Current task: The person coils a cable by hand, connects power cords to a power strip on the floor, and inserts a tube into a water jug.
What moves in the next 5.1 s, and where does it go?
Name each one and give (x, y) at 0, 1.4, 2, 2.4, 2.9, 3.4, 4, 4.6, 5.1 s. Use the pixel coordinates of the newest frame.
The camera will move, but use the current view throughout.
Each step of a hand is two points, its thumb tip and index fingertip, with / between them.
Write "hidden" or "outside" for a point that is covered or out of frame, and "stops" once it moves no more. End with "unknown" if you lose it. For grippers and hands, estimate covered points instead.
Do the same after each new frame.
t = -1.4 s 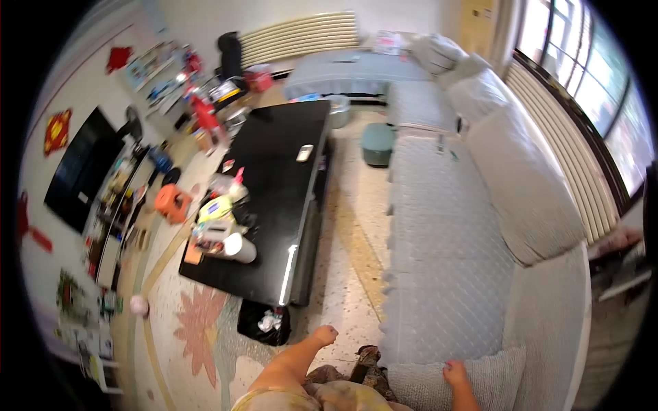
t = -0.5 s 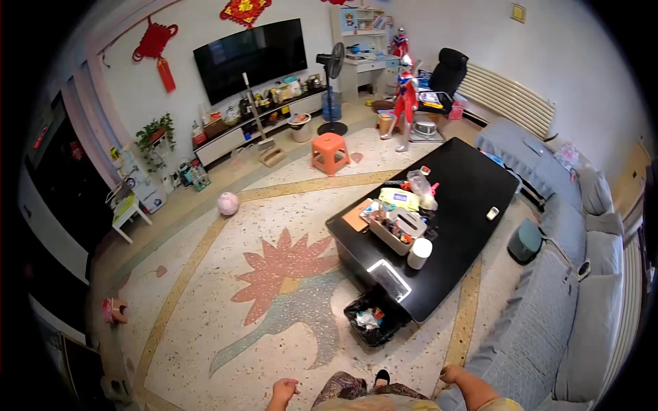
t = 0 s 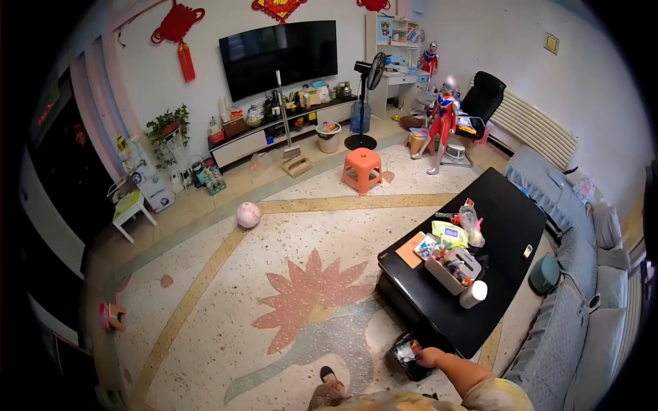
left hand: outside (277, 213)/(275, 213) (355, 139)/(356, 140) (369, 131)/(368, 133) (385, 114)/(383, 116) (394, 101)/(393, 103) (392, 95)/(392, 97) (377, 94)/(376, 96) (372, 98)/(372, 100)
right hand: (417, 364)/(416, 359) (376, 193)/(378, 196) (415, 175)/(417, 180) (431, 136)/(432, 139) (431, 119)/(432, 121) (419, 106)/(419, 107) (419, 100)/(420, 102) (404, 88)/(404, 90) (388, 92)/(388, 93)

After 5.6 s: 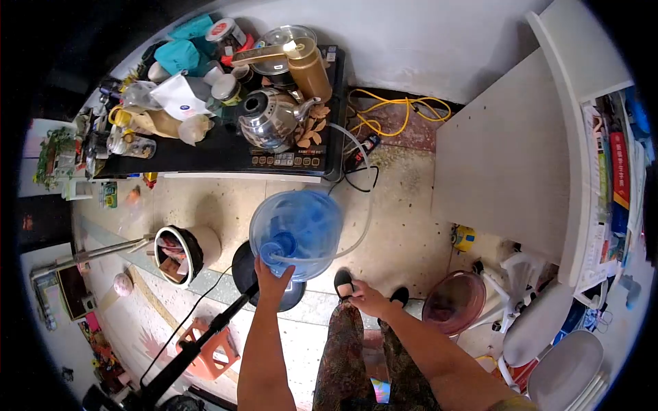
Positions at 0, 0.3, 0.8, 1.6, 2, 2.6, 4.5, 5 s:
blue water jug: (296, 234) (296, 234) (297, 236) (324, 233) (322, 239) (320, 240) (302, 232) (300, 235)
left hand: (291, 270)/(265, 251) (294, 257)/(268, 229) (303, 251)/(282, 222) (338, 233)/(306, 229) (334, 249)/(300, 252) (335, 242)/(306, 233) (303, 247)/(289, 241) unknown
right hand: (349, 300)/(355, 281) (322, 287)/(338, 268) (307, 276)/(326, 263) (359, 236)/(368, 227) (358, 248)/(367, 234) (356, 252)/(365, 245) (400, 136)/(396, 128) unknown

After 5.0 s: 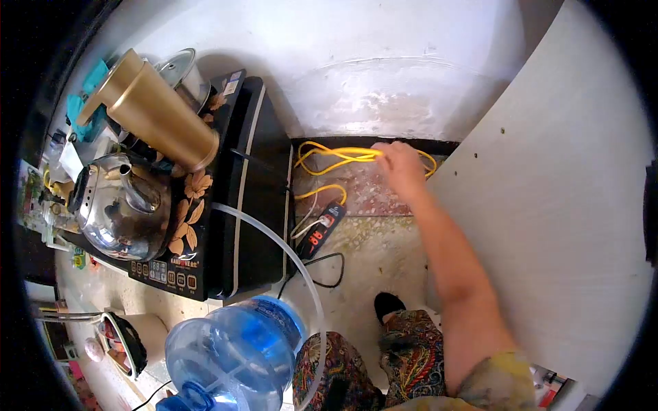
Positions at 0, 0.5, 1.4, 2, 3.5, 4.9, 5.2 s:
yellow power cable: hidden hidden (406, 206) (388, 201) (348, 191) (368, 202) (369, 212)

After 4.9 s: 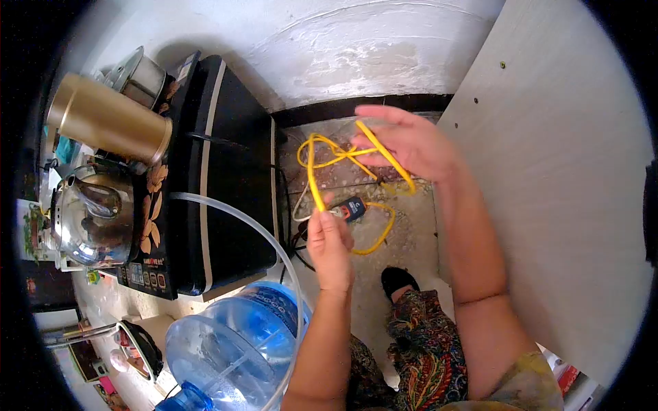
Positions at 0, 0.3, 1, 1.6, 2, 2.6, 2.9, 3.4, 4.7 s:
yellow power cable: (350, 166) (353, 179) (339, 177) (326, 174) (333, 176) (323, 166) (340, 155) (351, 149) (318, 143)
left hand: (327, 212)/(331, 196) (360, 209)/(362, 194) (331, 207)/(334, 190) (299, 198)/(298, 184) (309, 192)/(307, 177) (295, 203)/(294, 192) (317, 196)/(313, 186) (348, 173)/(346, 169) (316, 143)/(319, 141)
right hand: (380, 136)/(367, 116) (393, 109)/(374, 105) (378, 169)/(379, 155) (363, 173)/(362, 154) (364, 187)/(365, 153) (363, 151)/(366, 131) (378, 121)/(380, 103) (371, 123)/(363, 109) (358, 162)/(354, 138)

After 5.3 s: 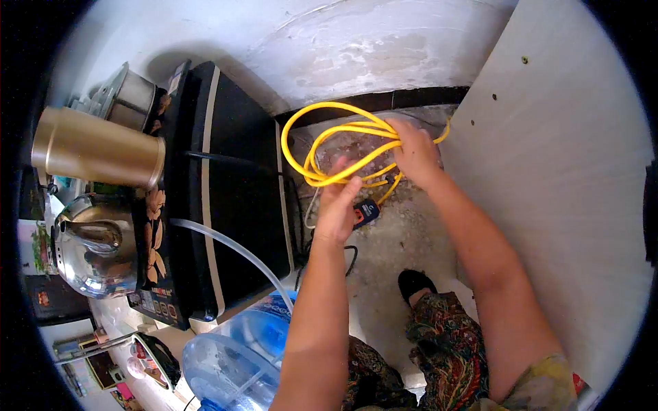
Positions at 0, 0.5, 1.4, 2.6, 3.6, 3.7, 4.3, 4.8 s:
yellow power cable: (339, 146) (339, 138) (348, 121) (346, 148) (366, 119) (363, 119) (353, 127) (343, 141)
left hand: (352, 176)/(350, 163) (325, 177)/(328, 174) (308, 134)/(306, 129) (356, 142)/(351, 130) (334, 178)/(336, 175) (349, 170)/(356, 168) (325, 158)/(351, 150) (321, 162)/(332, 157)
right hand: (400, 142)/(390, 120) (391, 141)/(390, 117) (382, 162)/(384, 126) (379, 143)/(363, 109) (396, 100)/(406, 109) (394, 100)/(404, 111) (389, 113)/(404, 128) (385, 125)/(392, 129)

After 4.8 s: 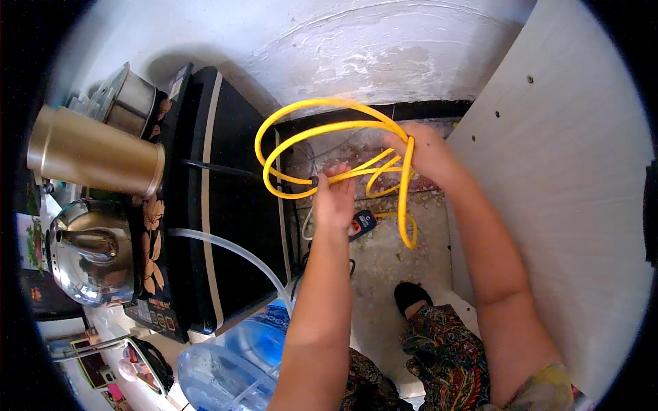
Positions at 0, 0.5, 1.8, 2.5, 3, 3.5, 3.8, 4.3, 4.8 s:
yellow power cable: (344, 154) (347, 165) (338, 161) (330, 151) (351, 176) (350, 188) (349, 195) (362, 190) (347, 182)
left hand: (321, 174)/(332, 169) (343, 154)/(350, 160) (323, 145)/(324, 144) (330, 140)/(343, 136) (339, 157)/(359, 148) (342, 178)/(356, 174) (322, 183)/(333, 181) (320, 184)/(338, 178) (331, 191)/(342, 190)
right hand: (388, 140)/(394, 143) (391, 155)/(387, 142) (416, 114)/(408, 109) (361, 181)/(357, 123) (371, 201)/(367, 142) (375, 193)/(376, 184) (378, 202)/(377, 193) (387, 210)/(389, 207) (364, 182)/(367, 175)

